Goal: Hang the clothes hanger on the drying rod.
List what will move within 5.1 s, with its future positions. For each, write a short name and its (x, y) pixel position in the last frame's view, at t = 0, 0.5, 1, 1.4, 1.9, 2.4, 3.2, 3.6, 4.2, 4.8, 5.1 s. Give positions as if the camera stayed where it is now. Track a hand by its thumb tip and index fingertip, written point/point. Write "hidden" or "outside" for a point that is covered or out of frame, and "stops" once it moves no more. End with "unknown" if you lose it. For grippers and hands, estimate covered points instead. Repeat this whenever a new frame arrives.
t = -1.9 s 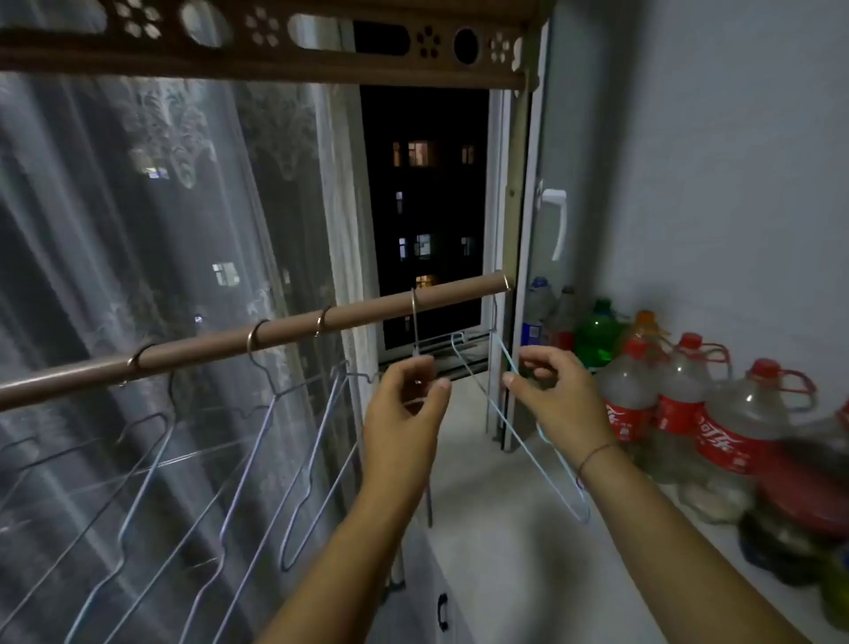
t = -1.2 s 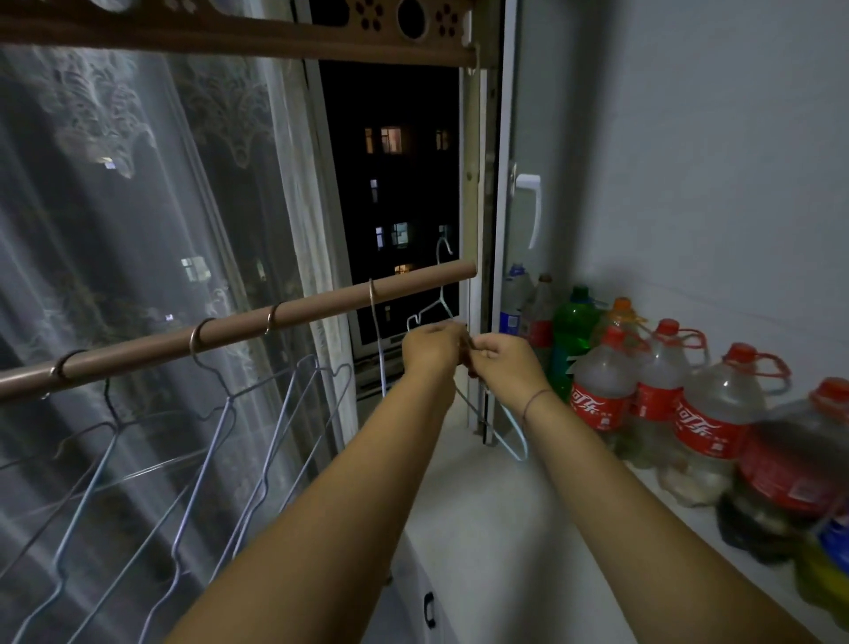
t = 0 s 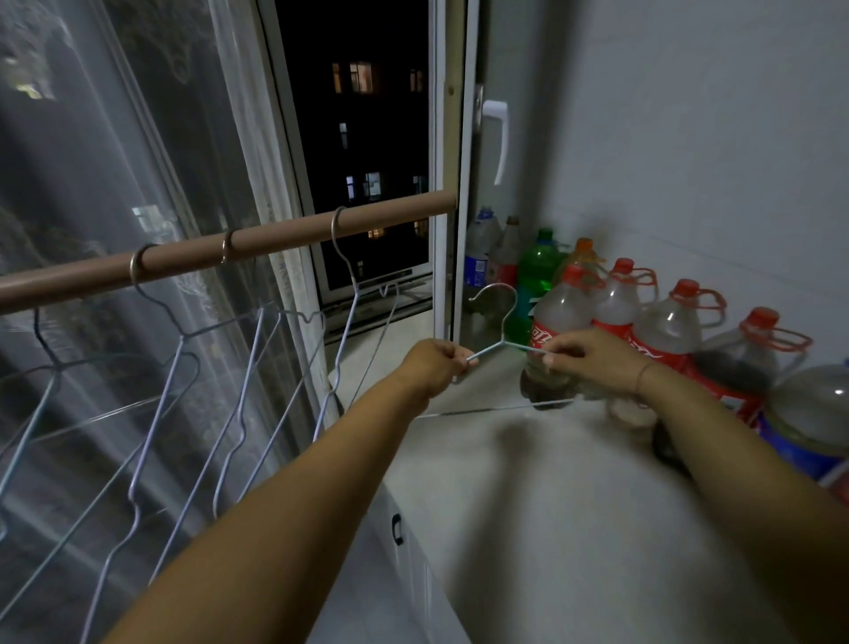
light blue wire hanger: (497, 376) (494, 367) (453, 312) (457, 325) (444, 308) (421, 337) stops
lavender wire hanger: (259, 398) (259, 398) (259, 398) (259, 398) (259, 398) (259, 398) (262, 366) (277, 423) (322, 486) (308, 435) (290, 384)
left hand: (464, 357)/(475, 364) (500, 331)/(497, 345) (459, 268)/(463, 271) (449, 277)/(456, 280) (426, 258)/(423, 258) (218, 314)/(219, 292) (262, 315)/(270, 306) (257, 415)/(280, 408) (276, 440)/(281, 422) (315, 372)/(330, 389) (286, 311)/(302, 322)
right hand: (543, 358)/(533, 362) (530, 349)/(521, 362) (466, 300)/(454, 277) (448, 300)/(434, 293) (444, 285)/(442, 258) (240, 360)/(253, 310) (267, 352)/(259, 339) (301, 394)/(308, 358) (366, 445)/(359, 459) (329, 429)/(313, 419) (299, 370)/(283, 376)

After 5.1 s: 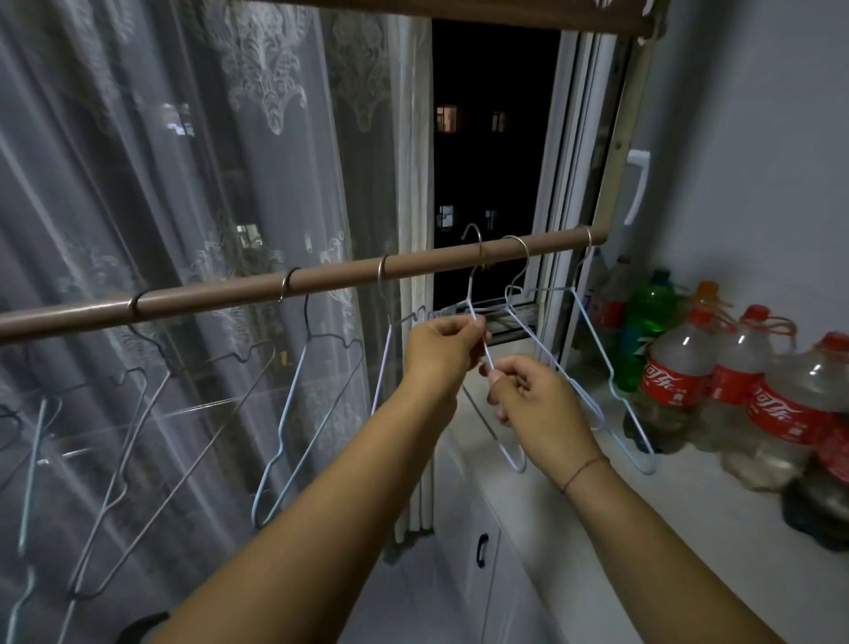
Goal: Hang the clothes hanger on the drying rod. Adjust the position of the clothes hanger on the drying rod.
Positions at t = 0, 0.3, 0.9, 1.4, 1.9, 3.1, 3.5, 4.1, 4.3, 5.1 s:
lavender wire hanger: (484, 378) (476, 379) (465, 368) (465, 368) (465, 368) (465, 368) (465, 368) (465, 368) (465, 368) hidden
light blue wire hanger: (305, 418) (305, 418) (305, 418) (285, 389) (295, 387) (343, 502) (352, 398) (321, 408) (312, 406) (312, 406)
light blue wire hanger: (60, 491) (60, 491) (60, 491) (60, 491) (60, 491) (60, 491) (60, 491) (60, 491) (57, 495) (46, 509)
left hand: (481, 319)/(494, 329) (471, 324)/(484, 332) (308, 322)/(315, 305) (287, 376)/(299, 381) (305, 330)/(309, 331) (288, 454)/(274, 448) (333, 353)/(342, 351) (276, 362)/(280, 355) (141, 368)/(149, 354) (71, 427)/(66, 449)
right hand: (492, 367)/(478, 371) (482, 362)/(472, 367) (364, 381)/(361, 354) (235, 445)/(265, 397) (282, 405)/(293, 367) (373, 492)/(347, 506) (342, 377)/(329, 400) (315, 410)/(324, 386) (268, 422)/(297, 366) (62, 506)/(21, 498)

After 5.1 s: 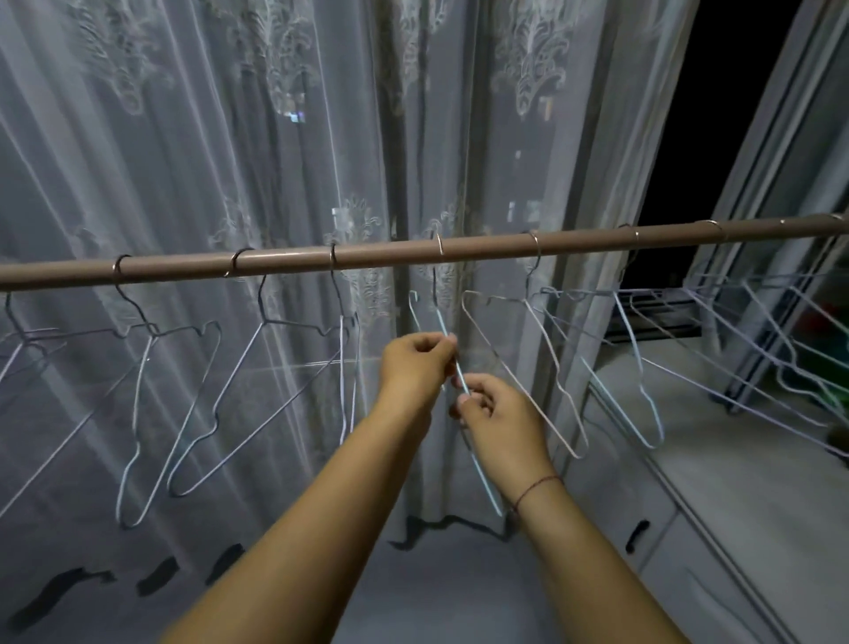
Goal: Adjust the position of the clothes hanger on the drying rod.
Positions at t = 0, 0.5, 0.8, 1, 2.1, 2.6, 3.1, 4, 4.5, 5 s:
light blue wire hanger: (458, 392) (435, 413) (433, 450) (436, 479) (506, 433) (474, 382) (452, 394) stops
lavender wire hanger: (259, 392) (259, 392) (259, 392) (259, 392) (259, 392) (259, 392) (259, 392) (259, 391) (273, 396) (279, 500)
left hand: (453, 337)/(460, 351) (432, 364)/(442, 377) (420, 451)/(432, 451) (413, 468)/(427, 468) (504, 375)/(508, 374) (456, 303)/(460, 303) (393, 324)/(403, 319) (261, 348)/(264, 336) (268, 369)/(266, 363) (233, 480)/(252, 484)
right hand: (463, 392)/(448, 380) (465, 389)/(447, 381) (469, 424)/(459, 403) (473, 457)/(465, 433) (518, 412)/(495, 409) (463, 357)/(437, 349) (455, 356)/(454, 331) (217, 409)/(236, 389) (263, 409)/(265, 393) (303, 484)/(311, 455)

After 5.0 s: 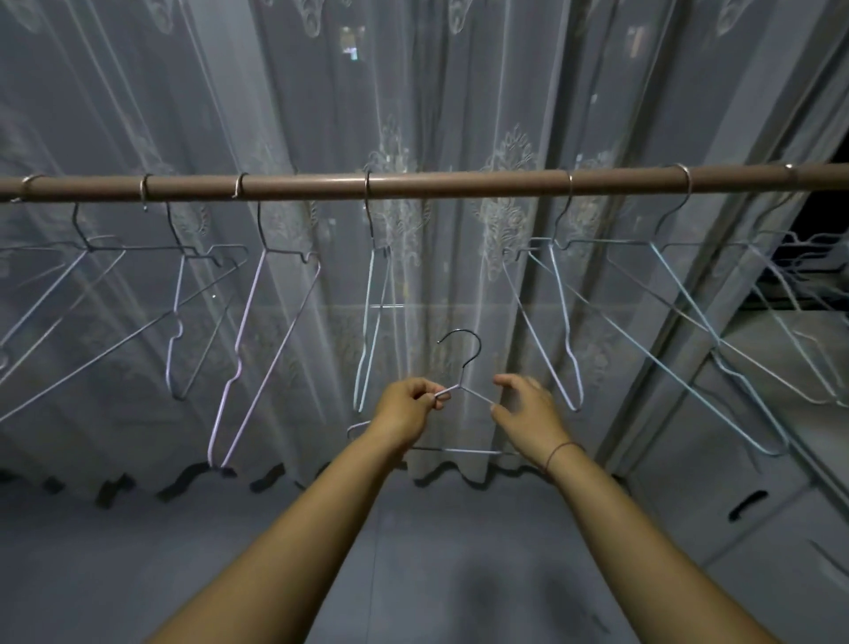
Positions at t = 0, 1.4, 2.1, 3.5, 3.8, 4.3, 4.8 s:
lavender wire hanger: (458, 420) (511, 313) (491, 319) stops
pink wire hanger: (259, 345) (259, 345) (259, 345) (293, 359) (308, 390) (317, 438) (326, 413)
left hand: (429, 396)/(448, 401) (523, 264)/(534, 268) (451, 266)/(455, 259) (306, 304)/(306, 296) (300, 395)/(317, 381) (285, 406)/(304, 410) (330, 371)/(330, 354)
right hand: (492, 407)/(491, 383) (527, 325)/(507, 317) (504, 321)/(514, 280) (302, 330)/(292, 335) (342, 382)/(347, 363) (384, 436)/(378, 438) (345, 435)/(320, 436)

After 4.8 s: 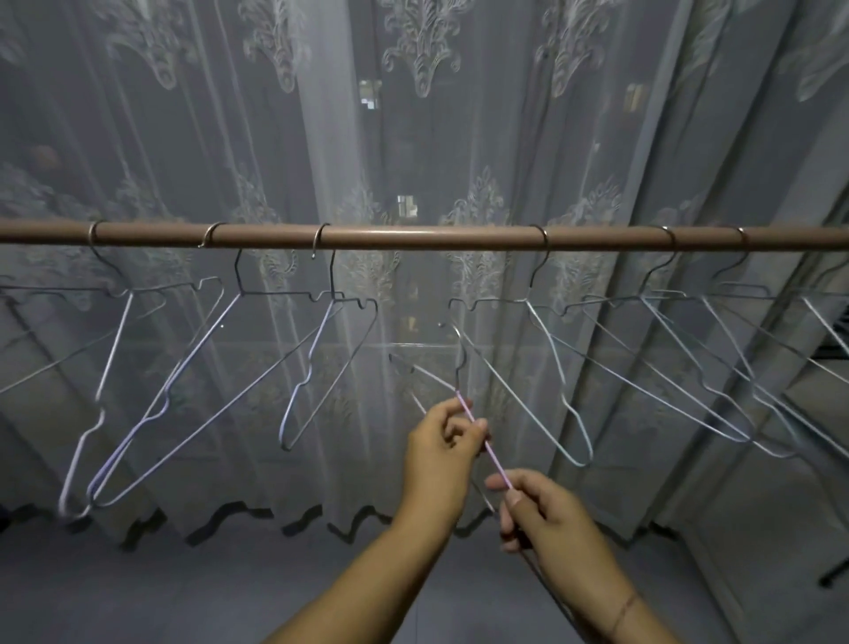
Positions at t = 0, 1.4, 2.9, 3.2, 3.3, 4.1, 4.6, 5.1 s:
pink wire hanger: (480, 465) (457, 394) stops
lavender wire hanger: (325, 365) (325, 365) (332, 435) (341, 455) (348, 449) (376, 363) (380, 369) (380, 369)
left hand: (480, 420)/(478, 402) (284, 316)/(300, 326) (314, 412)/(329, 415) (327, 392)/(325, 381) (329, 381)/(311, 373) (371, 331)/(372, 324) (287, 306)/(286, 292) (200, 315)/(219, 302)
right hand: (504, 489)/(484, 490) (316, 386)/(322, 354) (378, 439)/(380, 425) (387, 462)/(365, 478) (389, 459)/(365, 474) (381, 369)/(361, 363) (361, 357)/(370, 315) (176, 374)/(191, 363)

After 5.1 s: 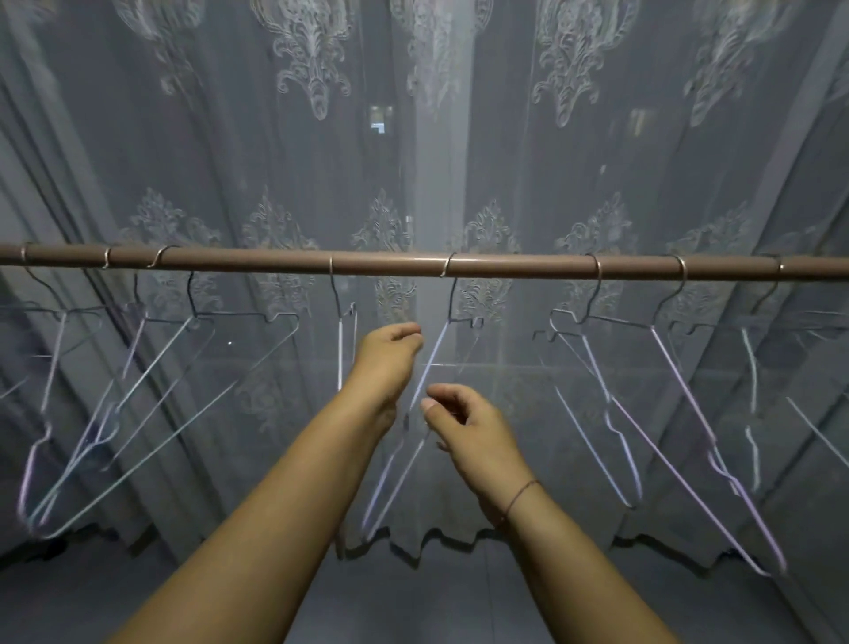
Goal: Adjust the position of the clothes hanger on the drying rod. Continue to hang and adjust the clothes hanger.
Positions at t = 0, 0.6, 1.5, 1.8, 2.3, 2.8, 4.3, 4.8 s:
lavender wire hanger: (418, 412) (431, 394) (476, 485) (485, 486) (507, 458) (481, 417) (393, 411) (393, 411)
light blue wire hanger: (172, 392) (172, 392) (172, 392) (172, 392) (172, 392) (172, 392) (199, 393) (244, 393)
left hand: (419, 338)/(422, 324) (442, 330)/(444, 319) (444, 459)/(455, 457) (452, 438)/(446, 435) (512, 370)/(522, 386) (475, 328)/(485, 326) (172, 322)/(193, 298) (215, 323)/(219, 307)
right hand: (422, 398)/(421, 386) (418, 367)/(405, 362) (494, 454)/(487, 449) (517, 463)/(509, 475) (504, 399)/(482, 395) (476, 373)/(455, 371) (145, 373)/(174, 366) (186, 353)/(179, 355)

